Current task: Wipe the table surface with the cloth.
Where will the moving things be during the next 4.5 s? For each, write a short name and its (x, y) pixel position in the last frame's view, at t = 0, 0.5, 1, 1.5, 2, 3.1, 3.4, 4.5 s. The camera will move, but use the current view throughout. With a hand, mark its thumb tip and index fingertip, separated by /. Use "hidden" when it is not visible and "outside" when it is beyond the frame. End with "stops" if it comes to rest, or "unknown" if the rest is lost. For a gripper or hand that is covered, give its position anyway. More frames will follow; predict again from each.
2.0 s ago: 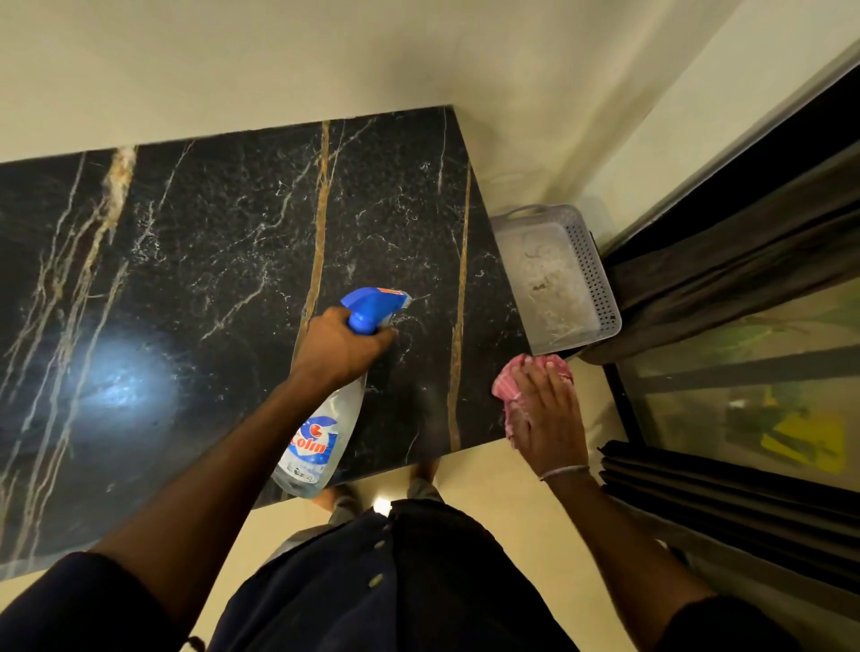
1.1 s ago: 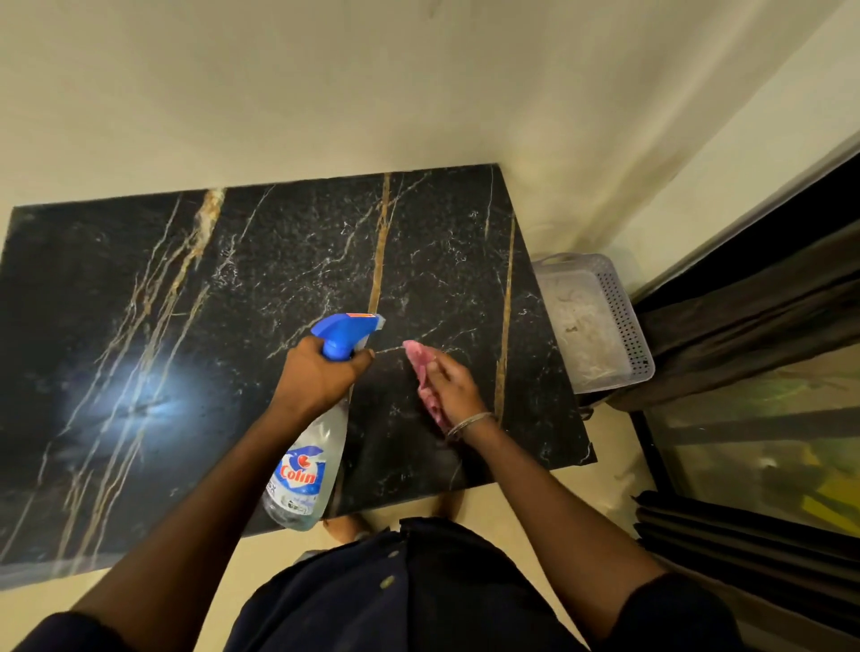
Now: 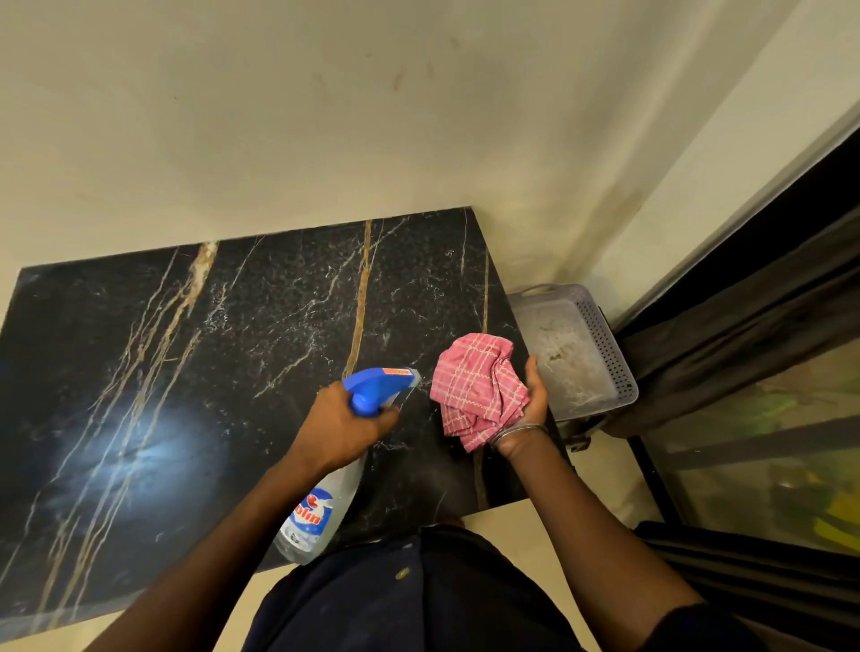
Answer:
clear spray bottle with blue trigger: (339, 464) (358, 464) (380, 451) (394, 393) (386, 331) (397, 359) (394, 364) (376, 292)
pink checked cloth: (478, 390) (500, 396) (519, 415) (515, 380) (468, 253) (518, 381) (536, 434) (451, 226)
left hand: (389, 412)/(389, 401) (411, 404)/(403, 397) (430, 385)/(417, 378) (428, 338)/(418, 334) (413, 288)/(403, 285) (433, 306)/(420, 311) (428, 309)/(412, 308) (404, 240)/(392, 249)
right hand: (521, 351)/(468, 355) (537, 359)/(492, 356) (486, 447)/(483, 404) (491, 402)/(485, 369) (450, 267)/(445, 249) (498, 403)/(488, 370) (515, 465)/(502, 424) (433, 235)/(425, 214)

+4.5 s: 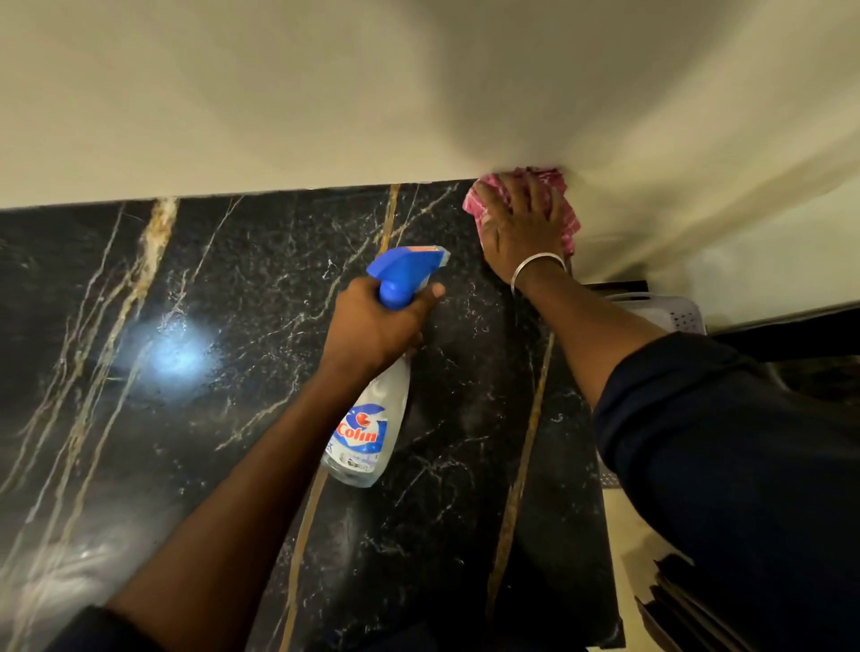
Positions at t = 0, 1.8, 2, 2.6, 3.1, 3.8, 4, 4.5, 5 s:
clear spray bottle with blue trigger: (379, 368) outside outside (140, 338) (101, 359) outside outside outside outside
pink checked cloth: (521, 211) outside (81, 229) (446, 211) (460, 226) (5, 237) outside outside outside
left hand: (435, 282)/(415, 287) outside outside (185, 247)/(191, 265) (125, 263)/(137, 282) outside outside outside outside
right hand: (490, 225)/(485, 183) outside (52, 262)/(43, 214) (419, 222)/(430, 190) (432, 224)/(447, 186) outside outside outside outside

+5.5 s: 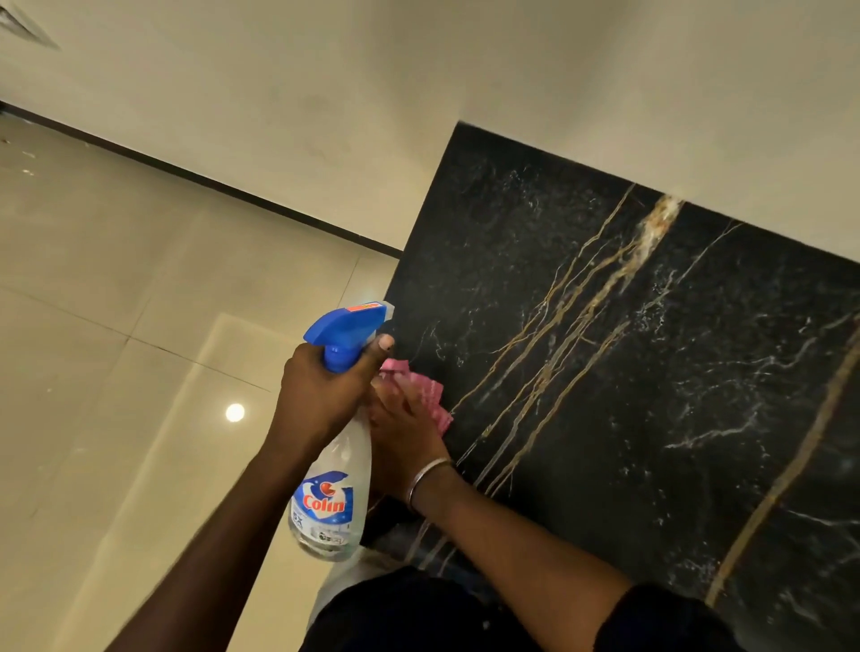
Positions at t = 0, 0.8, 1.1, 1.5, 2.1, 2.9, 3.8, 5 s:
clear spray bottle with blue trigger: (336, 434) (400, 350) (380, 395) (348, 473) (413, 540) outside (571, 640) (581, 412)
pink checked cloth: (407, 398) (490, 177) (443, 305) (400, 470) (446, 512) outside (657, 609) outside
left hand: (380, 337)/(365, 352) (445, 258)/(428, 279) (430, 296)/(413, 308) (403, 371)/(392, 385) (489, 461)/(463, 454) (770, 630)/(710, 600) (664, 568)/(613, 543) (672, 342)/(627, 345)
right hand: (345, 447)/(341, 396) (461, 194)/(463, 155) (401, 331)/(406, 299) (317, 514)/(351, 439) (379, 544)/(397, 484) outside (611, 602)/(649, 562) (850, 486)/outside

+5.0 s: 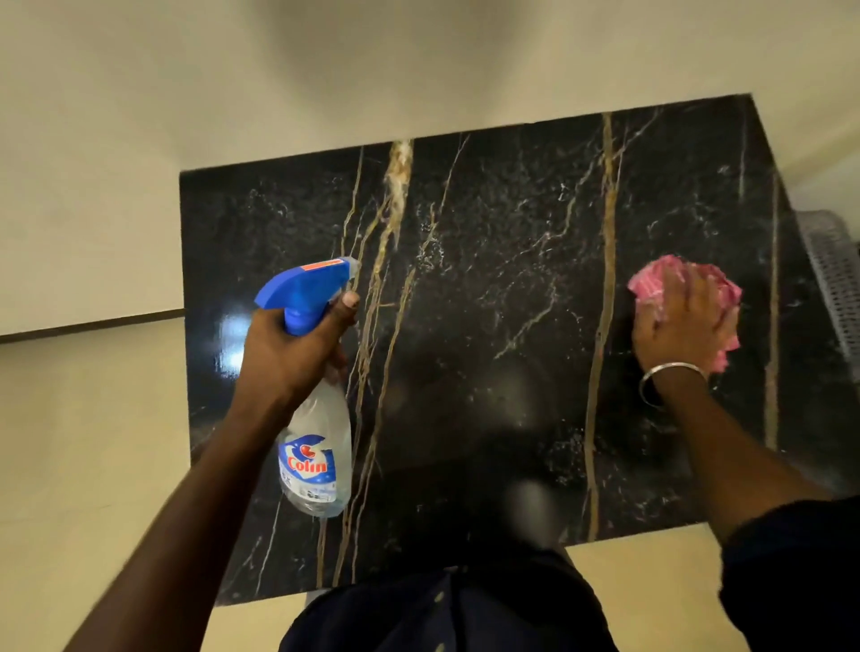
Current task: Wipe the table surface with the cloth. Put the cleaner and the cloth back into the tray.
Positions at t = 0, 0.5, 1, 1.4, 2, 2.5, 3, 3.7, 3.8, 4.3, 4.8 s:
clear spray bottle with blue trigger: (310, 393) (315, 373) (272, 405) (355, 381) (444, 355) (435, 383) (439, 449) (434, 472) (430, 466) (423, 453) (574, 375)
pink checked cloth: (687, 308) (540, 222) (371, 362) (596, 368) (577, 215) (503, 374) (590, 373) (583, 375) (583, 371) (576, 373) (681, 338)
left hand: (346, 293)/(340, 309) (339, 273)/(334, 288) (296, 302)/(293, 319) (389, 288)/(379, 307) (458, 271)/(444, 288) (448, 311)/(439, 322) (473, 421)/(448, 372) (490, 463)/(437, 411) (486, 469)/(438, 424) (466, 460)/(410, 409) (625, 385)/(573, 327)
right hand: (649, 307)/(673, 276) (507, 230)/(523, 192) (349, 408)/(329, 369) (567, 400)/(557, 356) (548, 232)/(548, 193) (491, 417)/(463, 378) (568, 398)/(558, 357) (558, 422)/(571, 362) (556, 419)/(568, 357) (592, 406)/(577, 361) (698, 338)/(694, 312)

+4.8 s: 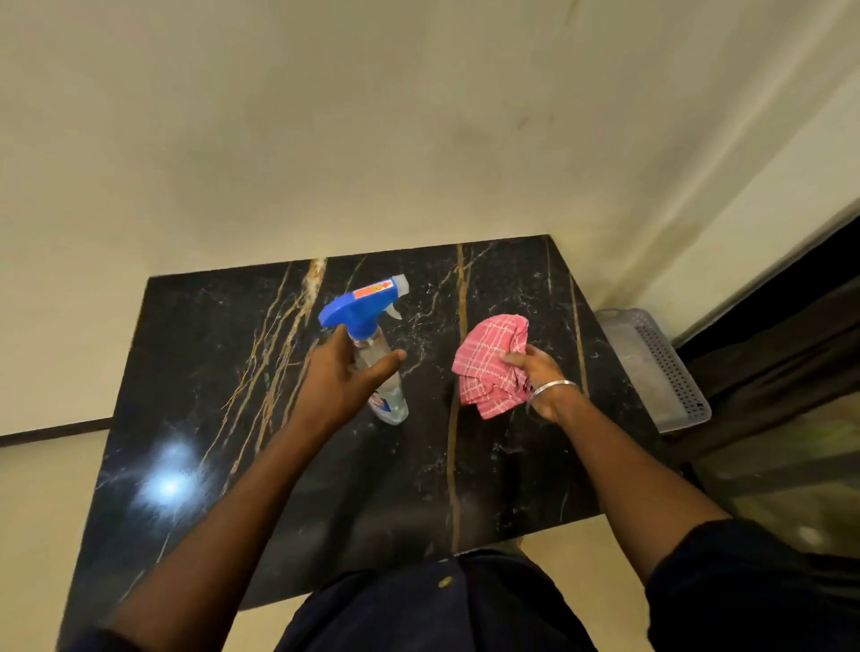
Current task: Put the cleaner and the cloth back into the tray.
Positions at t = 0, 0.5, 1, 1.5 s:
clear spray bottle with blue trigger: (374, 352) (630, 258) (649, 315) (636, 340)
pink checked cloth: (492, 364) (671, 306) (648, 362) (650, 369)
left hand: (398, 351)/(376, 326) (656, 262)/(630, 249) (670, 321)/(655, 315) (643, 349)/(633, 334)
right hand: (498, 361)/(500, 348) (686, 305)/(683, 295) (659, 363)/(655, 360) (662, 366)/(670, 363)

